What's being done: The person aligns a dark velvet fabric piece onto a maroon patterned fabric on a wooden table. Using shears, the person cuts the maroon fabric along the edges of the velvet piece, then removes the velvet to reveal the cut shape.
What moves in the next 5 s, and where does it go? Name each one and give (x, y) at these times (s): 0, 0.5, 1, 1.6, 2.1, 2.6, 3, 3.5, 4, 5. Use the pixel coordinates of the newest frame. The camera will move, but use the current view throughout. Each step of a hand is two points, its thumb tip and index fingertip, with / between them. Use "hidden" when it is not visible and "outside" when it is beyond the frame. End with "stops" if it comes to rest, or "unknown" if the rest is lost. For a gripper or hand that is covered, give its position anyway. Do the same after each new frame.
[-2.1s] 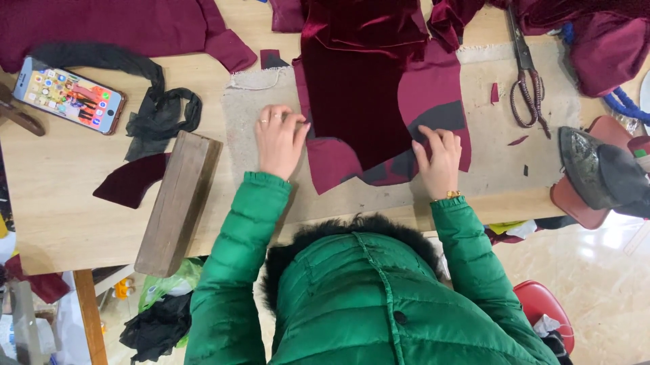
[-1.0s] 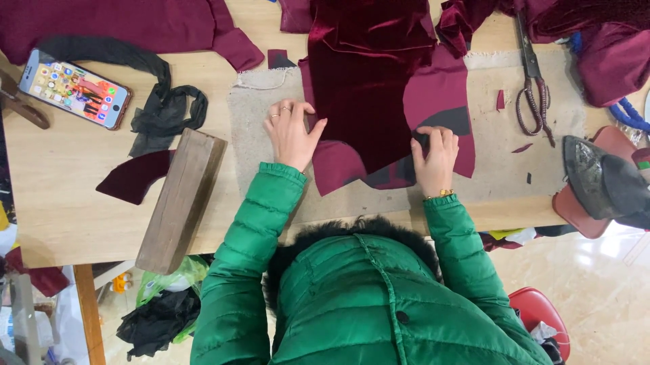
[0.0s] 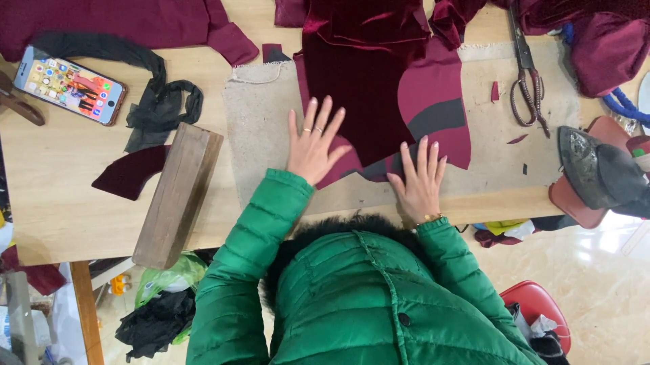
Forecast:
large tailor's shears: (525, 67) (525, 67) (525, 67) (532, 73) (559, 128) (376, 216) (337, 252) (333, 232) (330, 227) (319, 189)
left hand: (351, 149)/(345, 111) (372, 184)/(377, 147) (364, 205)/(346, 172) (355, 185)/(337, 172) (339, 192)/(327, 196) (306, 177)/(305, 162) (313, 184)/(316, 169) (317, 180)/(317, 178) (311, 180)/(310, 177) (303, 183)/(303, 180)
right hand: (387, 174)/(403, 143) (383, 122)/(384, 90) (518, 111)/(529, 93) (528, 113)/(548, 88) (547, 159)/(571, 136) (425, 243)/(399, 224) (371, 279)/(344, 252) (349, 250)/(333, 224) (345, 242)/(331, 229) (332, 201)/(322, 190)

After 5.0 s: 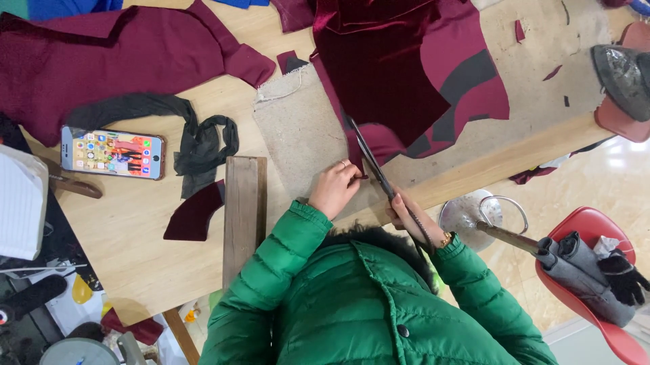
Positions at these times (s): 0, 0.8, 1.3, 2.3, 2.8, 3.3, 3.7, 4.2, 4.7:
large tailor's shears: (386, 187) (379, 175) (375, 171) (431, 234) (427, 237) (377, 204) (371, 180) stops
left hand: (358, 181)/(357, 179) (357, 184)/(355, 181) (356, 185)/(354, 183) (383, 185)/(388, 164) (383, 161)/(382, 158) (383, 155)/(387, 153) stops
right hand: (396, 192)/(378, 183) (386, 179)/(373, 188) (379, 173)/(365, 173) (463, 243)/(415, 261) (453, 241)/(406, 248) (387, 216)/(348, 212) (369, 188)/(355, 179) (364, 179)/(349, 177) (366, 183)/(355, 176)

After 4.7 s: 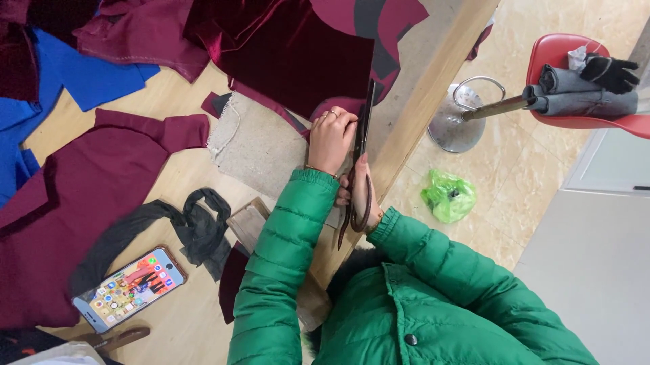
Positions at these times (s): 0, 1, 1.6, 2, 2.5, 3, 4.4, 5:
large tailor's shears: (360, 150) (383, 143) (435, 130) (427, 110) (428, 105) (429, 102) (412, 80) (415, 70)
left hand: (355, 123)/(355, 120) (356, 122)/(356, 119) (356, 128)/(358, 117) (375, 130)/(362, 112) stops
right hand: (361, 157)/(346, 158) (391, 144)/(366, 168) (450, 128)/(438, 150) (442, 119)/(422, 114) (443, 106)/(413, 106) (440, 106)/(413, 105) (429, 80)/(405, 86) (424, 76)/(400, 78)

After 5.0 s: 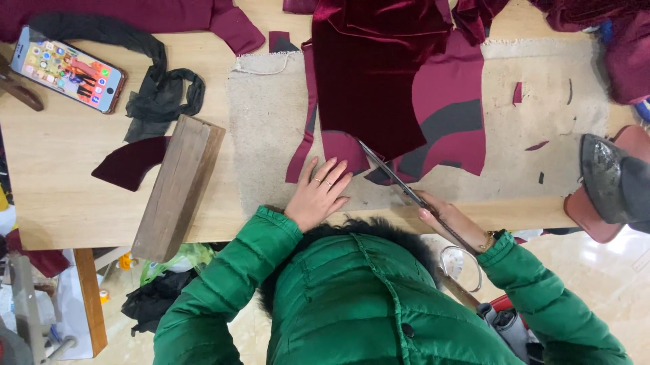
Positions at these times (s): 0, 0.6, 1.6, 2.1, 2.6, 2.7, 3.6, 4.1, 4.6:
large tailor's shears: (412, 195) (415, 180) (423, 164) (419, 154) (420, 145) (419, 144) (416, 136) stops
left hand: (348, 197)/(352, 175) (349, 198)/(352, 175) (352, 193)/(351, 170) (345, 171)/(330, 133) (346, 172)/(329, 130) (346, 172)/(329, 130) (347, 171)/(322, 128) (347, 172)/(320, 127) (347, 173)/(317, 127)
right hand: (411, 205)/(400, 187) (420, 191)/(406, 177) (434, 178)/(421, 163) (444, 159)/(418, 156) (439, 147)/(415, 145) (440, 146)/(417, 142) (427, 142)/(409, 135) (420, 148)/(408, 134) (422, 148)/(409, 132)

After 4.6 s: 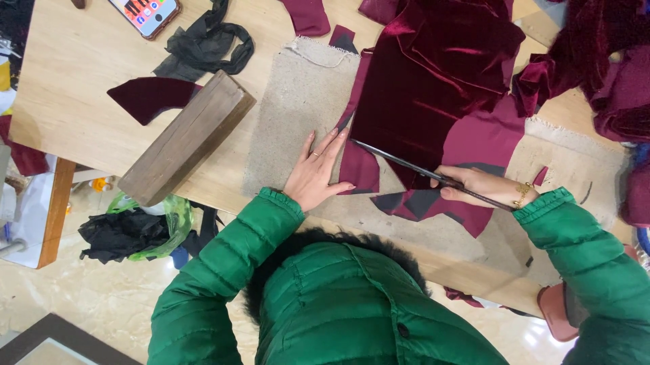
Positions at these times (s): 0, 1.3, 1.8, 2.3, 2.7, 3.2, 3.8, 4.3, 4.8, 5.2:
large tailor's shears: (433, 175) (411, 258) (395, 277) (374, 281) (366, 284) (366, 281) (386, 276) (399, 253) (408, 242) (417, 228)
dark velvet garment panel: (420, 83) (420, 83) (420, 83) (420, 83) (415, 101) (447, 68) (446, 45) stops
left hand: (355, 186)/(345, 133) (316, 141)/(311, 113) (366, 208)/(397, 178) (371, 189)/(387, 176) (378, 146)/(380, 135) (428, 34)/(427, 34) (363, 196)/(373, 180) (380, 188)/(389, 180) stops
right hand: (434, 192)/(427, 170) (436, 288)/(395, 274) (422, 304)/(375, 271) (393, 308)/(356, 271) (385, 311)/(351, 273) (378, 310)/(352, 268) (415, 301)/(379, 265) (409, 269)/(380, 262) (419, 258)/(393, 240) (425, 243)/(405, 226)

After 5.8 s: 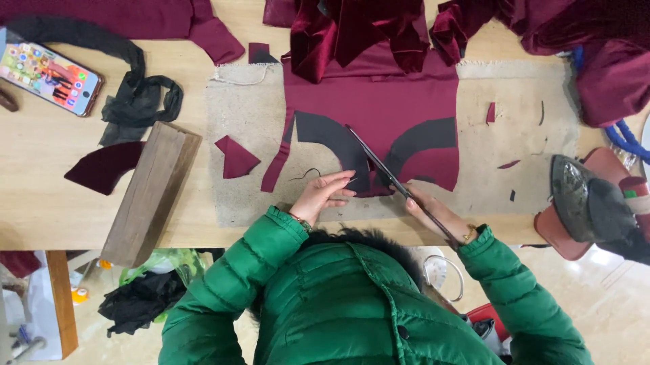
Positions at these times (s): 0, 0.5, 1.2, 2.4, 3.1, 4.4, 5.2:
large tailor's shears: (400, 187) (400, 166) (397, 137) (378, 115) (428, 114) (497, 148) (497, 148)
curved black fabric offcut: (337, 137) (336, 138) (335, 140) (334, 138) (333, 145) (397, 165) (415, 163)
left hand: (347, 181)/(352, 173) (348, 181)/(352, 172) (349, 180)/(354, 173) (348, 177)/(354, 171) (336, 183)/(342, 179) (375, 178)/(374, 162) (400, 173)/(391, 170)
right hand: (404, 198)/(392, 185) (404, 173)/(388, 164) (399, 144)/(388, 135) (388, 112)/(375, 125) (438, 134)/(426, 116) (403, 174)/(404, 144) (434, 151)/(439, 127)

